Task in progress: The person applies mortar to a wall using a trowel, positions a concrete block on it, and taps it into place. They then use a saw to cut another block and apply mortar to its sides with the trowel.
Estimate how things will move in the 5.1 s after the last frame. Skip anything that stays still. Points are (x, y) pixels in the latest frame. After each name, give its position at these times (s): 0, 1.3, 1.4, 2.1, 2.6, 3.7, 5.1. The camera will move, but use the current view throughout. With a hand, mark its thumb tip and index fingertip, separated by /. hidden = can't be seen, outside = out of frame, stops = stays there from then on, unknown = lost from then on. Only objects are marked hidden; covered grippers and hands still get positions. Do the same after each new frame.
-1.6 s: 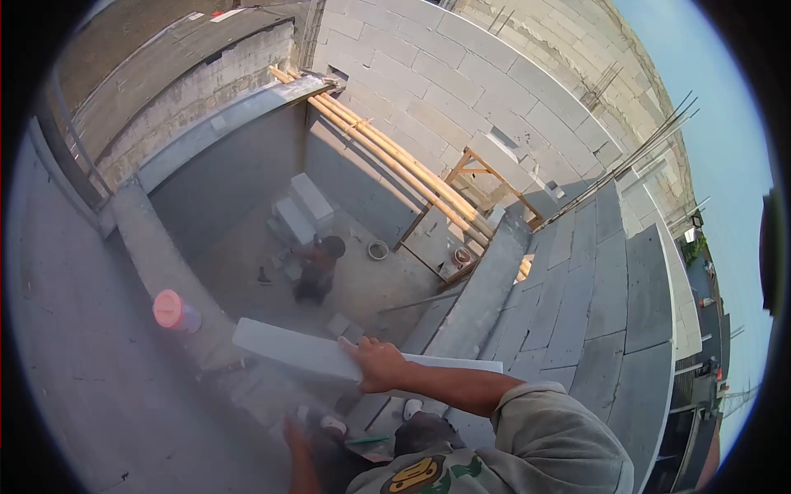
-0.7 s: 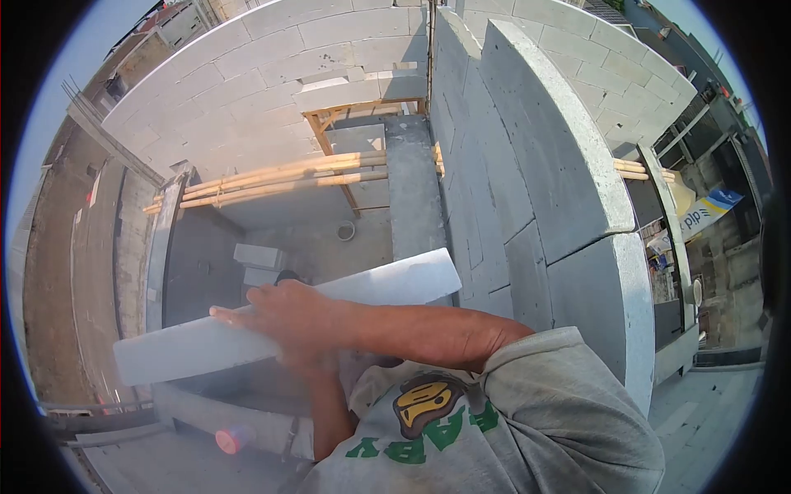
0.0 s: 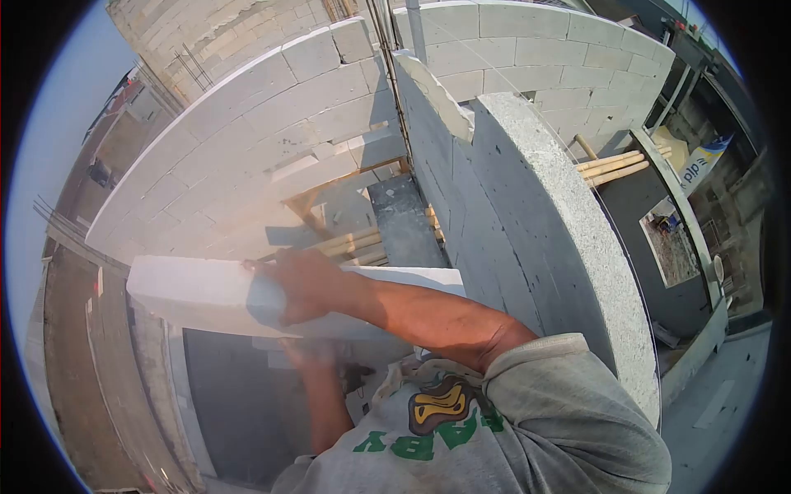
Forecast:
long white concrete block: (282, 299) (382, 46) (384, 45) (411, 50) (419, 55) (419, 52) (457, 85)
left hand: (278, 334)/(291, 312) (373, 67)/(386, 73) (381, 66)/(394, 75) (413, 77)/(415, 90) (419, 81)/(421, 95) (411, 72)/(407, 82) (406, 15)/(404, 18)
right hand: (290, 318)/(254, 264) (369, 24)/(372, 4) (377, 25)/(379, 5) (406, 42)/(419, 20) (413, 47)/(427, 27) (416, 46)/(431, 30) (472, 110)/(488, 86)

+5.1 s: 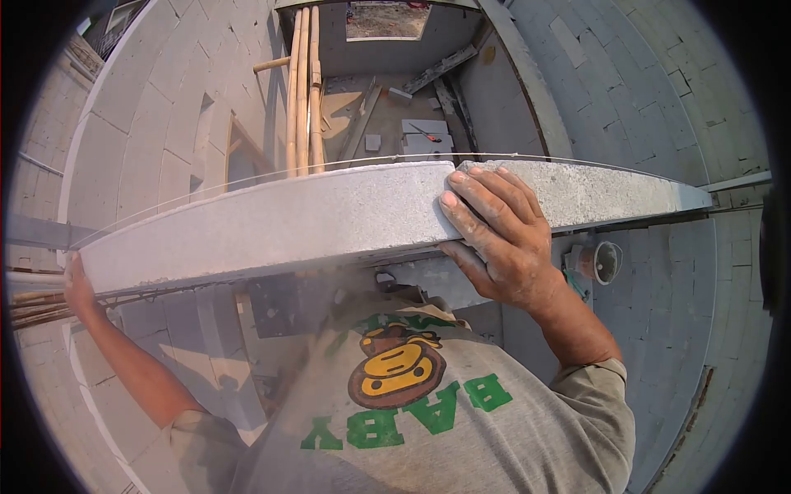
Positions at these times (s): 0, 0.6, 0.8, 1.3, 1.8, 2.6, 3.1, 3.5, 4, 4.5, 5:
long white concrete block: (274, 225) (277, 226) (277, 225) (276, 228) (255, 242) (245, 243) (231, 227) (217, 217) (212, 211) (202, 212) (206, 215)
right hand: (452, 247)/(443, 202) (455, 253)/(444, 207) (458, 251)/(444, 205) (459, 250)/(448, 202) (456, 244)/(445, 200) (361, 230)/(371, 228) (58, 271)/(110, 279) (42, 300)/(77, 301) unknown

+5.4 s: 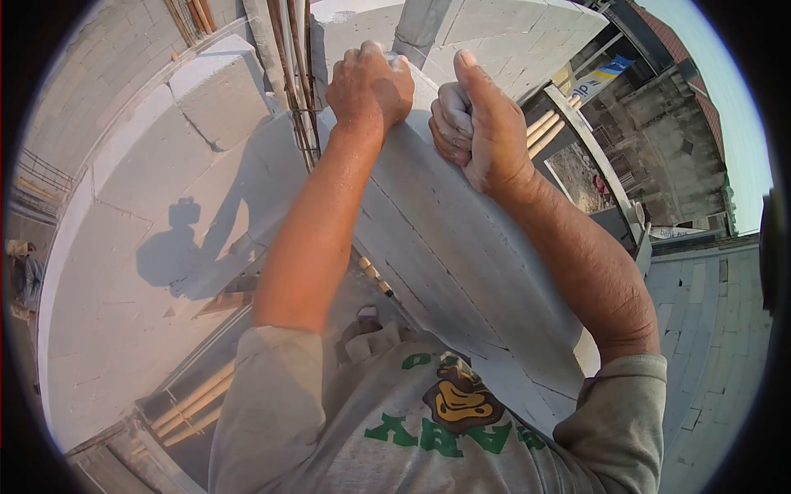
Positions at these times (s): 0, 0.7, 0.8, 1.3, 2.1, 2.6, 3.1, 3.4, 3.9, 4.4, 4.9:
long white concrete block: (476, 216) (475, 237) (478, 241) (469, 239) (469, 239) (469, 239) hidden hidden hidden hidden hidden
left hand: (398, 62)/(376, 57) (403, 60)/(378, 53) (404, 61)/(377, 52) (328, 189)/(321, 187) (375, 315)/(367, 310) (426, 327)/(420, 322) (498, 434)/(494, 423) (515, 457)/(513, 448) (516, 473)/(515, 467) (544, 483)/(543, 478) (526, 479)/(524, 473)
right hand: (469, 54)/(477, 129) (591, 105)/(572, 186) (666, 144)/(630, 217) (722, 359)/(714, 350) (648, 463)/(644, 456) (415, 459)/(404, 461) (475, 491)/(466, 491) outside outside outside outside

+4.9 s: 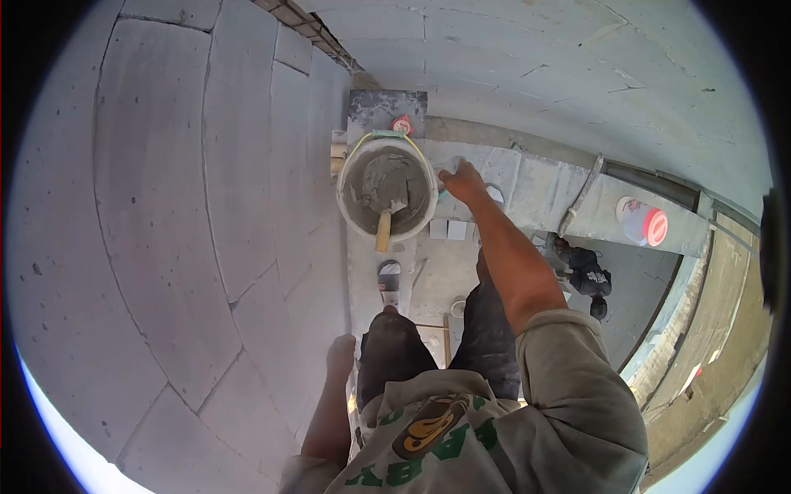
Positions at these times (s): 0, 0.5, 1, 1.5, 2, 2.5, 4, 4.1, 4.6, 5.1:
mortar bucket with green handle grip: (387, 189) (386, 189) (482, 183) (564, 198) stops
machete-like cutting blade: (581, 196) (581, 196) (581, 196) (581, 196) (581, 196) (581, 196) (611, 260) (594, 224) (499, 181) (497, 185)
green-handled hammer: (439, 191) (439, 191) (439, 191) (439, 191) (439, 191) (439, 191) (439, 191) (439, 191) (439, 191) (455, 202)
left hand: (351, 339)/(349, 335) (383, 313)/(379, 309) (361, 293)/(356, 286) (382, 285)/(374, 283) (366, 261)/(362, 259) (353, 223)/(344, 224) (370, 207)/(363, 205) (362, 200)/(354, 200) (368, 180)/(357, 175) (373, 177)/(362, 173)
right hand: (438, 176)/(457, 164) (390, 204)/(394, 198) (514, 215)/(516, 218) (569, 206)/(567, 211) (528, 267)/(532, 267) (540, 284)/(541, 286) (578, 283)/(583, 287) (547, 270)/(554, 271) (481, 212)/(493, 216) (446, 201)/(456, 205)

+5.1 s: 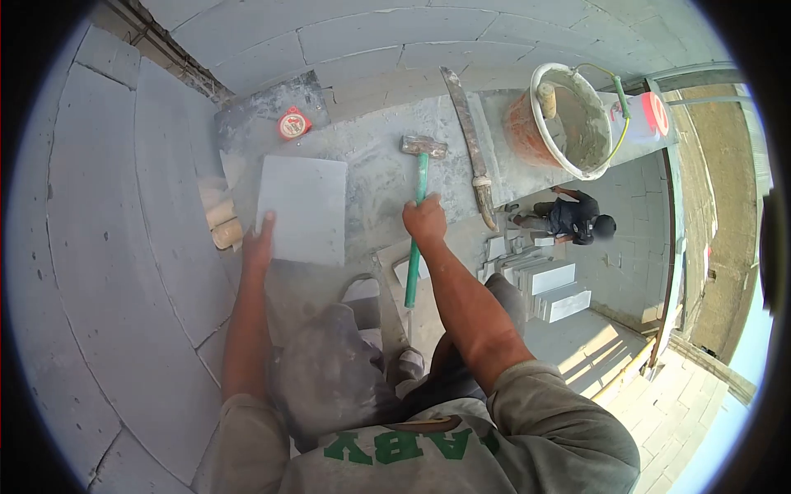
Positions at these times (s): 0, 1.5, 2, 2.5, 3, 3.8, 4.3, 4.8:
machete-like cutting blade: (471, 146) (471, 146) (471, 146) (467, 137) (457, 136) (388, 185) (399, 161) (387, 182)
green-handled hammer: (420, 204) (355, 178) (244, 182) (241, 208) stops
small square concrete block piece: (302, 209) (316, 211) (321, 201) (353, 191) (374, 178) stops
left hand: (271, 213)/(260, 221) (296, 224)/(285, 253) (300, 237)/(290, 245) (332, 215)/(321, 228) (351, 202)/(334, 200) (353, 213)/(331, 192) stops
right hand: (407, 203)/(425, 204) (324, 177)/(332, 182) (231, 188)/(243, 179) (466, 195)/(494, 180) (442, 211)/(448, 208) (404, 234)/(401, 250) (414, 237)/(400, 249) (407, 232)/(399, 255)

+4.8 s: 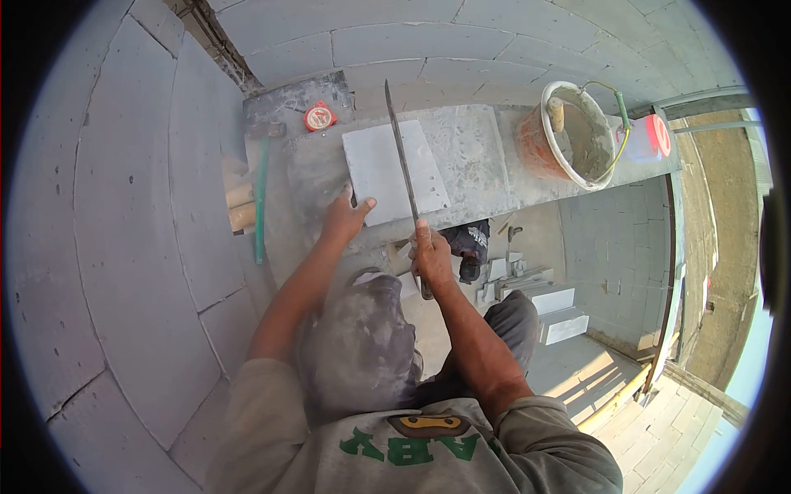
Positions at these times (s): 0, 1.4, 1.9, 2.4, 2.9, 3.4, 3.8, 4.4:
machete-like cutting blade: (405, 175) (409, 174) (586, 157) (509, 120) (417, 170) (407, 180) (463, 148) (476, 132)
small square concrete block piece: (394, 172) (395, 172) (395, 172) (394, 173) (395, 171) (396, 173) (395, 172) (403, 188)
left hand: (372, 202)/(348, 182) (373, 194)/(349, 179) (373, 202)/(349, 188) (374, 203)/(349, 189) (373, 201)/(348, 189) (372, 202)/(348, 190) (372, 207)/(348, 195) (360, 186)/(344, 204)
right hand: (422, 221)/(411, 245) (421, 213)/(416, 243) (482, 228)/(451, 216) (495, 197)/(451, 207) (429, 221)/(421, 251) (422, 231)/(418, 264) (450, 206)/(463, 207) (456, 190)/(453, 203)

